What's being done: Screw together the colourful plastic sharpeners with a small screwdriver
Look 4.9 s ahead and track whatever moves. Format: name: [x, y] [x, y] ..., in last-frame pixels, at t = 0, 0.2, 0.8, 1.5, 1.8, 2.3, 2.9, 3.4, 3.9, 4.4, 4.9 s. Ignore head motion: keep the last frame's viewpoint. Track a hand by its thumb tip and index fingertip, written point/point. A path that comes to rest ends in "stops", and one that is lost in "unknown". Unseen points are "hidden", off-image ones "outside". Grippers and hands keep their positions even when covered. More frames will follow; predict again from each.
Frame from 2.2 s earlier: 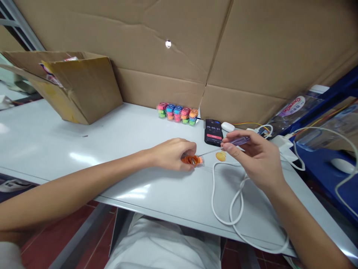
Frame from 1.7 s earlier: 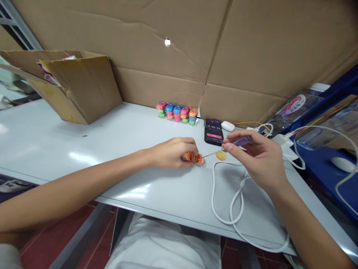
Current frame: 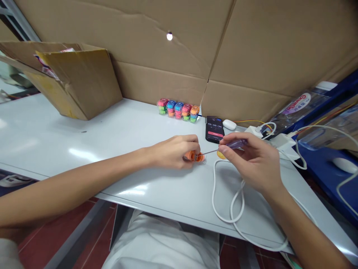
orange plastic sharpener: [194, 156] [194, 157] [195, 159] [198, 165] [199, 167] stops
small purple-handled screwdriver: [227, 147] [227, 148] [221, 149] [221, 150] [220, 151] [218, 150] [216, 149] [216, 147] [219, 148] [246, 131] [237, 143]
left hand: [191, 161]/[196, 158] [192, 161]/[197, 159] [193, 165]/[198, 162] [196, 171]/[200, 167] [197, 174]/[202, 171] stops
right hand: [221, 148]/[223, 141] [221, 148]/[224, 141] [216, 153]/[220, 137] [217, 155]/[221, 131] [216, 154]/[222, 133] [214, 155]/[217, 135] [210, 157]/[218, 125] [212, 159]/[204, 148] [215, 155]/[221, 128] [242, 140]/[235, 138] [231, 150]/[229, 152]

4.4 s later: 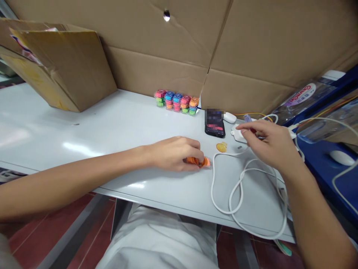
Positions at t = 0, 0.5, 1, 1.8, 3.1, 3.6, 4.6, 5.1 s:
orange plastic sharpener: [198, 161] [198, 161] [199, 163] [202, 161] [197, 158] [197, 157] [191, 125] [197, 117]
small purple-handled screwdriver: [247, 123] [238, 136] [226, 133] [217, 146] [215, 152] [215, 152] [218, 140] [212, 145]
translucent yellow sharpener lid: [222, 147] [222, 147] [212, 145] [204, 150] [199, 157] [199, 156] hidden hidden
left hand: [197, 167]/[200, 166] [198, 167]/[201, 165] [209, 158]/[209, 145] [202, 160]/[209, 151] [200, 166]/[203, 159] [200, 164]/[199, 159] [192, 129]/[188, 125] [202, 124]/[204, 119]
right hand: [243, 132]/[235, 131] [231, 143]/[229, 145] [218, 141]/[216, 144] [210, 157]/[206, 157] [208, 156]/[203, 162] [208, 156]/[203, 162] [213, 150]/[206, 146] [211, 154]/[205, 159]

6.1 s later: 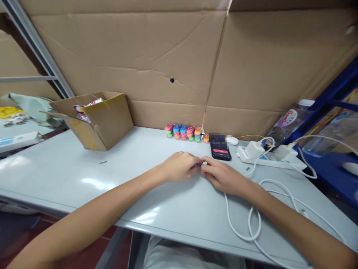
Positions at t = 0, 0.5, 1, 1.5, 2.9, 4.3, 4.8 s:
orange plastic sharpener: [206, 138] [206, 138] [206, 138] [206, 138] [206, 138] [205, 168] [202, 172]
small purple-handled screwdriver: [201, 164] [202, 169] [203, 171] [206, 171] [205, 171] [213, 161] [214, 165]
left hand: [197, 167]/[197, 171] [199, 172]/[194, 173] [200, 174]/[193, 175] [200, 174]/[195, 173] [199, 174]/[195, 163] [204, 169]/[199, 168] [204, 177]/[201, 173]
right hand: [206, 172]/[206, 179] [205, 171]/[202, 171] [204, 174]/[202, 175] [205, 175]/[201, 175] [205, 176]/[201, 174] [216, 165]/[209, 162] [210, 170]/[211, 175]

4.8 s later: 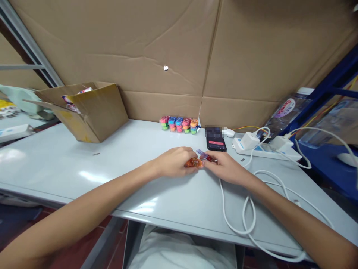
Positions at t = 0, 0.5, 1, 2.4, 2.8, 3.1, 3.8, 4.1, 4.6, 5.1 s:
orange plastic sharpener: [194, 163] [195, 163] [202, 159] [203, 171] [203, 171] [200, 169] [201, 170] [202, 172] [202, 171] [206, 178]
small purple-handled screwdriver: [207, 157] [208, 158] [211, 158] [199, 152] [201, 148] [197, 145] [203, 152] stops
left hand: [197, 169]/[194, 165] [197, 171]/[198, 164] [202, 167]/[207, 161] [207, 170]/[201, 173] [204, 146]/[199, 152] [200, 144]/[194, 142] [206, 156]/[201, 154] [206, 163]/[203, 153] [205, 162]/[200, 153] [205, 165]/[205, 160]
right hand: [203, 161]/[204, 166] [201, 168]/[202, 167] [198, 169]/[199, 167] [203, 155]/[199, 152] [200, 160]/[198, 144] [198, 180]/[196, 166] [202, 178]/[198, 174] [200, 178]/[197, 174] [200, 178]/[196, 174] [199, 169]/[197, 161]

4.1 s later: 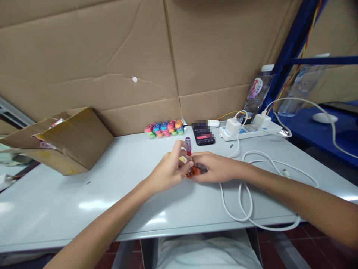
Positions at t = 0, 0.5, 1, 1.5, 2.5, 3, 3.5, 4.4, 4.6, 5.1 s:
left hand: [194, 163]/[189, 154] [193, 162]/[186, 155] [194, 164]/[193, 159] [198, 170]/[194, 170] [199, 169]/[196, 168] [199, 167]/[196, 172] [198, 167]/[196, 173] [198, 169]/[197, 172] [198, 168]/[196, 172] [198, 167]/[190, 171]
right hand: [194, 178]/[191, 175] [194, 177]/[190, 175] [189, 171]/[186, 163] [191, 154]/[192, 147] [195, 153]/[189, 143] [198, 154]/[188, 145] [195, 157]/[189, 139] [197, 157]/[186, 141] [196, 158]/[187, 140] [194, 160]/[185, 141]

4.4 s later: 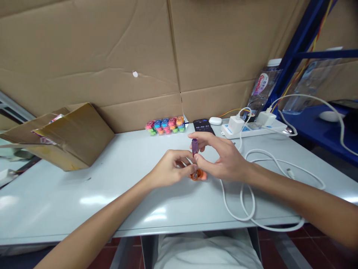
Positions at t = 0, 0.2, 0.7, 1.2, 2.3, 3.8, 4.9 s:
orange plastic sharpener: [198, 176] [198, 176] [198, 176] [198, 176] [198, 176] [201, 153] [192, 154]
small purple-handled screwdriver: [195, 153] [195, 153] [189, 153] [186, 155] [167, 153] [171, 155] [160, 144]
translucent yellow sharpener lid: hidden hidden hidden hidden [182, 158] hidden [162, 162]
left hand: [199, 167]/[198, 170] [199, 166]/[197, 171] [199, 165]/[191, 169] [194, 163]/[192, 170] [186, 148]/[179, 155] [189, 147]/[184, 158] [172, 141]/[166, 149]
right hand: [199, 155]/[188, 138] [198, 156]/[188, 137] [195, 158]/[187, 138] [195, 158]/[187, 139] [194, 156]/[192, 160] [200, 158]/[197, 159] [199, 161]/[192, 164]

